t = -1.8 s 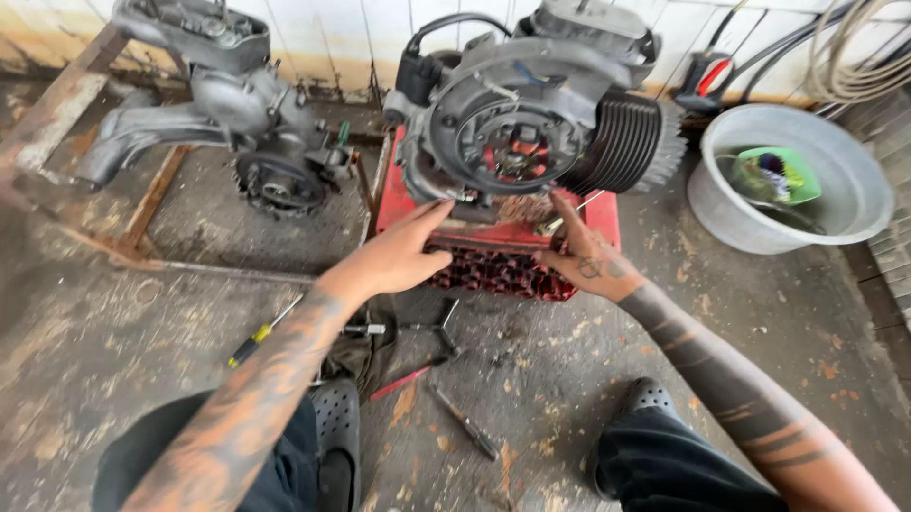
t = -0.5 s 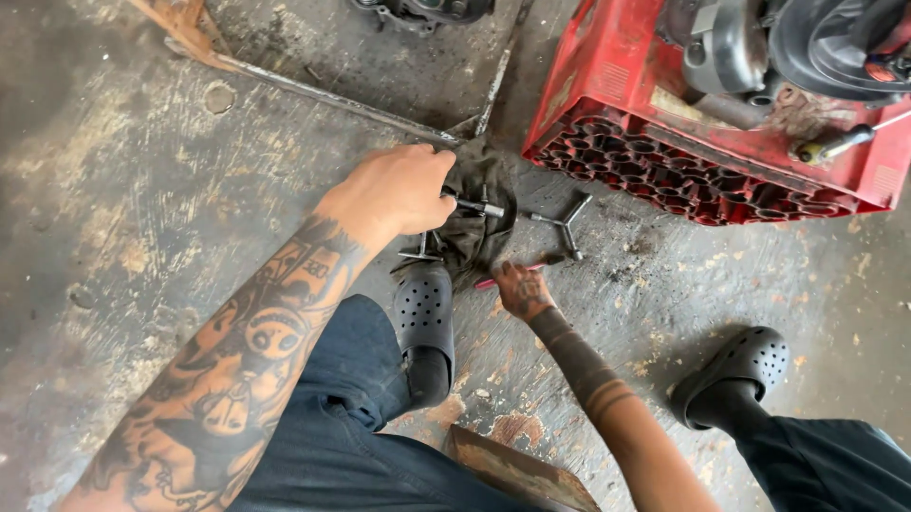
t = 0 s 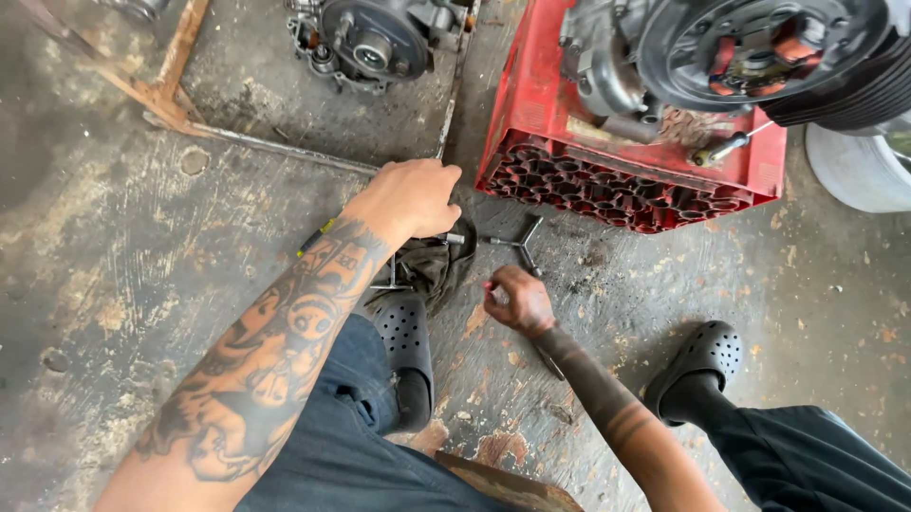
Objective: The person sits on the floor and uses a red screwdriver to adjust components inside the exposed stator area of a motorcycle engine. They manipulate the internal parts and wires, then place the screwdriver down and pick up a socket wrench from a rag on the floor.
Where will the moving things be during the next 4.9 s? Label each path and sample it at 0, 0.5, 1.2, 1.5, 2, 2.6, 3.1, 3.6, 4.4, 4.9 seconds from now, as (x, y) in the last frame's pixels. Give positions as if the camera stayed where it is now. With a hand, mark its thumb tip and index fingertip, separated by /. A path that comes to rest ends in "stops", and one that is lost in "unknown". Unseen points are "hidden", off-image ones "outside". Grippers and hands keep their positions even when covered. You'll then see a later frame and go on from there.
red-handled small brush: (497, 293) (474, 275) (474, 267) (472, 271) (484, 276) (798, 185) outside outside (867, 100) (898, 101)
left hand: (452, 206)/(449, 176) (453, 205)/(451, 164) (499, 198)/(494, 165) (488, 211)/(480, 182) (469, 204)/(461, 183) (666, 165)/(668, 112) (838, 105)/(857, 21) (813, 63)/(822, 27) (772, 109)/(767, 71) (757, 99)/(789, 65)
right hand: (488, 291)/(489, 285) (508, 305)/(500, 281) (470, 291)/(462, 282) (463, 277)/(461, 272) (478, 285)/(479, 281) (827, 174)/(806, 193) outside outside (892, 118)/(898, 107) outside

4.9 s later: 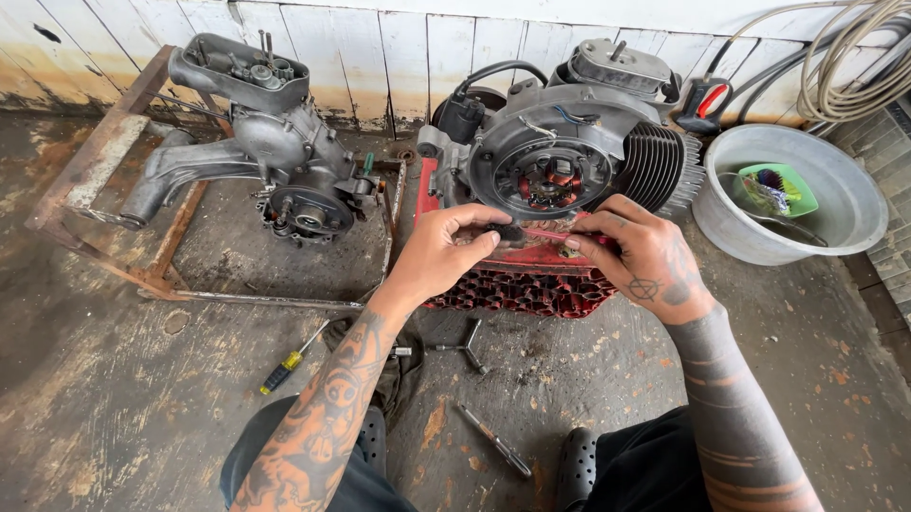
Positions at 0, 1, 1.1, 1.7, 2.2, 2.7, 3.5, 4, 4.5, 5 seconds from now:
red-handled small brush: (547, 236) (525, 238) (530, 237) (555, 224) (542, 229) (540, 228) (534, 230) (534, 230) (533, 233) (605, 190)
left hand: (493, 241)/(506, 220) (503, 247)/(487, 226) (504, 242)/(487, 223) (491, 226)/(487, 211) (484, 233)/(485, 207) (486, 229)/(484, 211) (489, 232)/(486, 211) (485, 231)/(485, 214) (482, 230)/(484, 215) (466, 257)/(479, 210)
right hand: (573, 238)/(577, 231) (555, 250)/(557, 240) (558, 247)/(559, 236) (589, 237)/(592, 225) (581, 238)/(582, 228) (578, 234)/(579, 225) (572, 237)/(574, 231) (570, 240)/(575, 231) (565, 245)/(571, 237) (640, 218)/(630, 200)

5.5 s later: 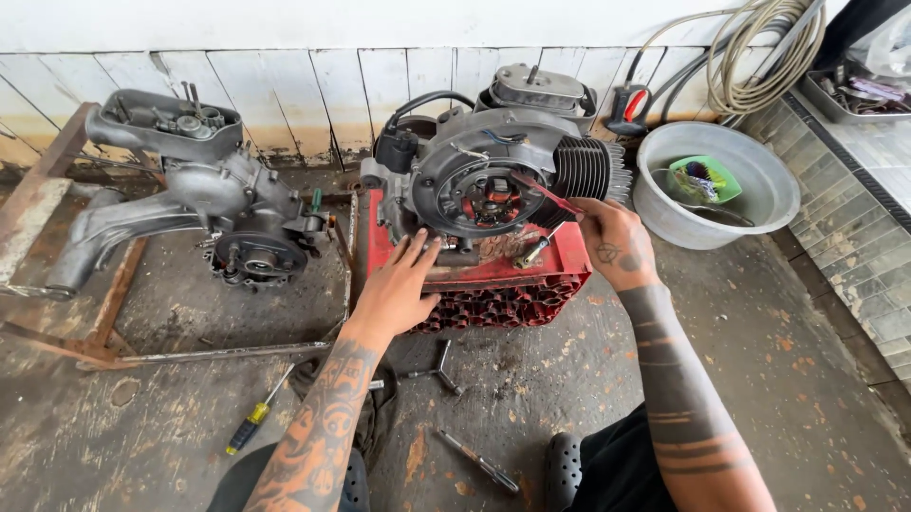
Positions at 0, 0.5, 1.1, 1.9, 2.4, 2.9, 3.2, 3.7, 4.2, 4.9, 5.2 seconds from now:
red-handled small brush: (549, 195) (561, 230) (519, 257) (454, 229) (488, 254) (510, 248) (501, 236) (495, 215) (497, 232) (508, 276) (507, 236)
left hand: (435, 297)/(439, 240) (437, 294)/(430, 237) (427, 285)/(407, 219) (426, 286)/(403, 221) (432, 288)/(400, 224) (442, 284)/(402, 225) (443, 281)/(404, 224) (450, 277)/(407, 222) (444, 278)/(407, 221) (444, 282)/(409, 221) (442, 286)/(408, 225)
right hand: (583, 219)/(571, 203) (589, 259)/(590, 246) (545, 286)/(544, 269) (467, 263)/(466, 254) (504, 281)/(506, 272) (526, 283)/(527, 275) (516, 272)/(513, 254) (492, 240)/(497, 218) (500, 245)/(505, 236) (516, 308)/(512, 305) (518, 274)/(515, 252)

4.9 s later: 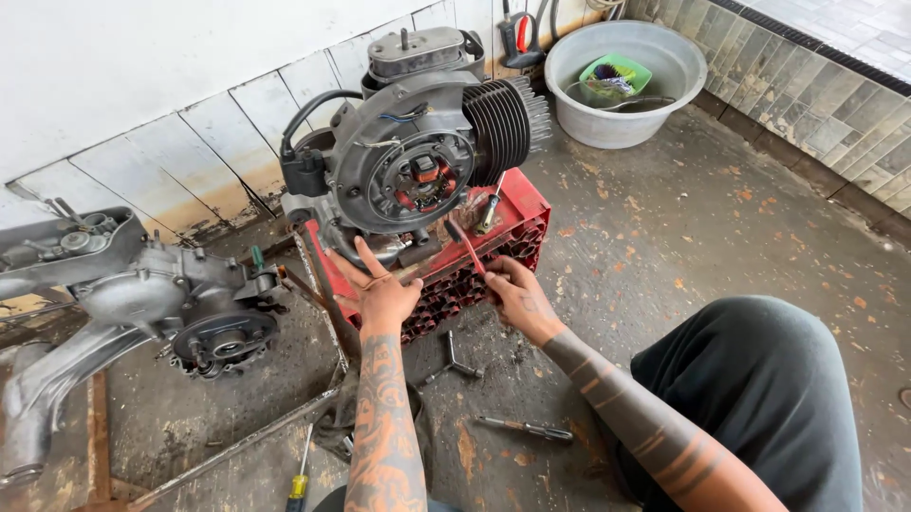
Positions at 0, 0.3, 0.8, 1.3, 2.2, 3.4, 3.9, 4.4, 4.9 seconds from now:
red-handled small brush: (468, 247) (451, 210) (457, 222) (445, 211) (498, 201) (467, 225) (459, 246) (420, 247) (423, 243)
left hand: (413, 280)/(353, 237) (412, 284)/(354, 241) (414, 278)/(352, 236) (412, 279)/(353, 239) (416, 281)/(351, 244) (415, 286)/(345, 252) (398, 302)/(362, 246) (387, 307)/(349, 248) (385, 311)/(345, 252)
right hand: (489, 273)/(484, 272) (476, 241)/(465, 222) (461, 224)/(463, 217) (460, 233)/(459, 231) (500, 230)/(500, 225) (475, 264)/(471, 225) (466, 271)/(458, 256) (445, 273)/(431, 257) (449, 264)/(438, 238)

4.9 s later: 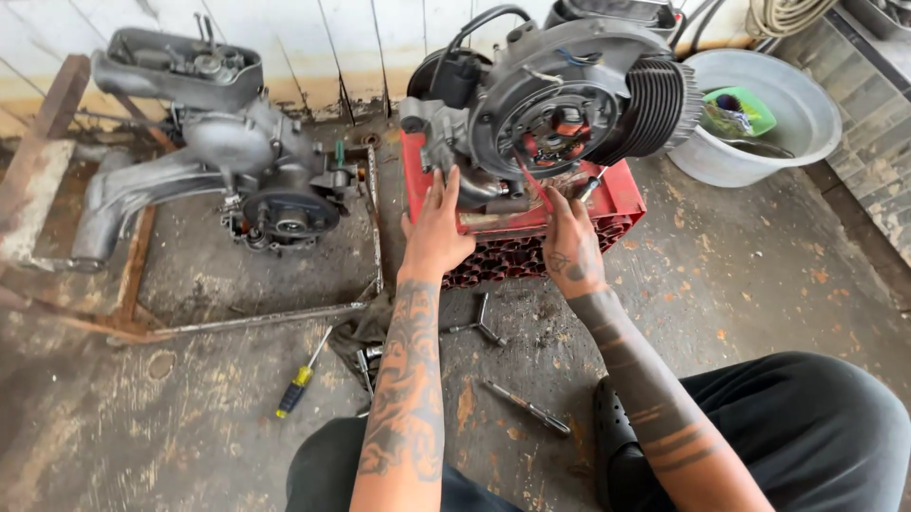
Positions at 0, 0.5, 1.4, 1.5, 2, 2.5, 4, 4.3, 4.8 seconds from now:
red-handled small brush: (534, 185) (548, 174) (596, 147) (597, 145) (601, 141) (610, 139) (604, 137) (607, 135) (591, 133)
right hand: (552, 216)/(551, 186) (569, 213)/(563, 179) (610, 197)/(602, 165) (610, 189)/(601, 156) (620, 189)/(608, 153) (628, 188)/(618, 157) (623, 184)/(610, 152) (633, 183)/(615, 151) (616, 181)/(603, 148)

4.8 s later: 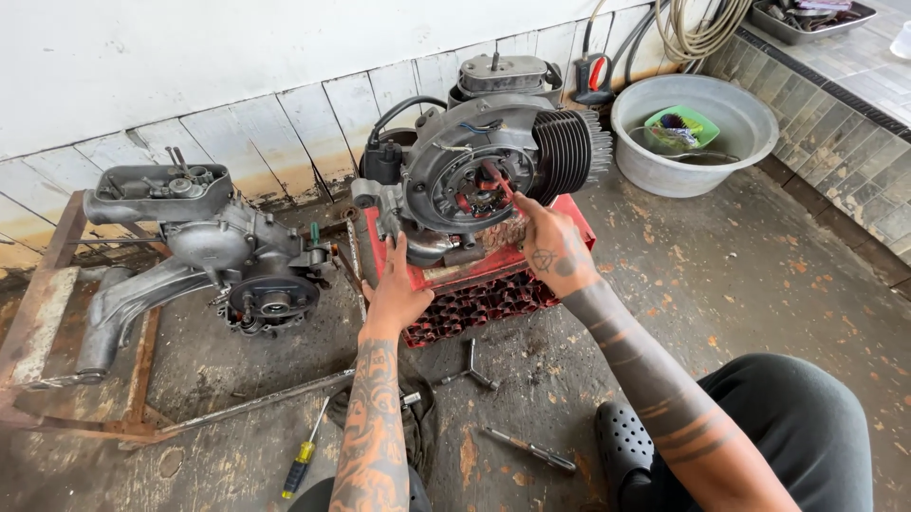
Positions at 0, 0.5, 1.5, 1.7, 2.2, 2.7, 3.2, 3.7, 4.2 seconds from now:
right hand: (534, 222)/(517, 196) (534, 242)/(518, 209) (541, 220)/(524, 201) (539, 222)/(521, 199) (532, 221)/(515, 199) (531, 232)/(515, 202) (530, 220)/(514, 193) (521, 228)/(508, 198) (530, 225)/(514, 201)

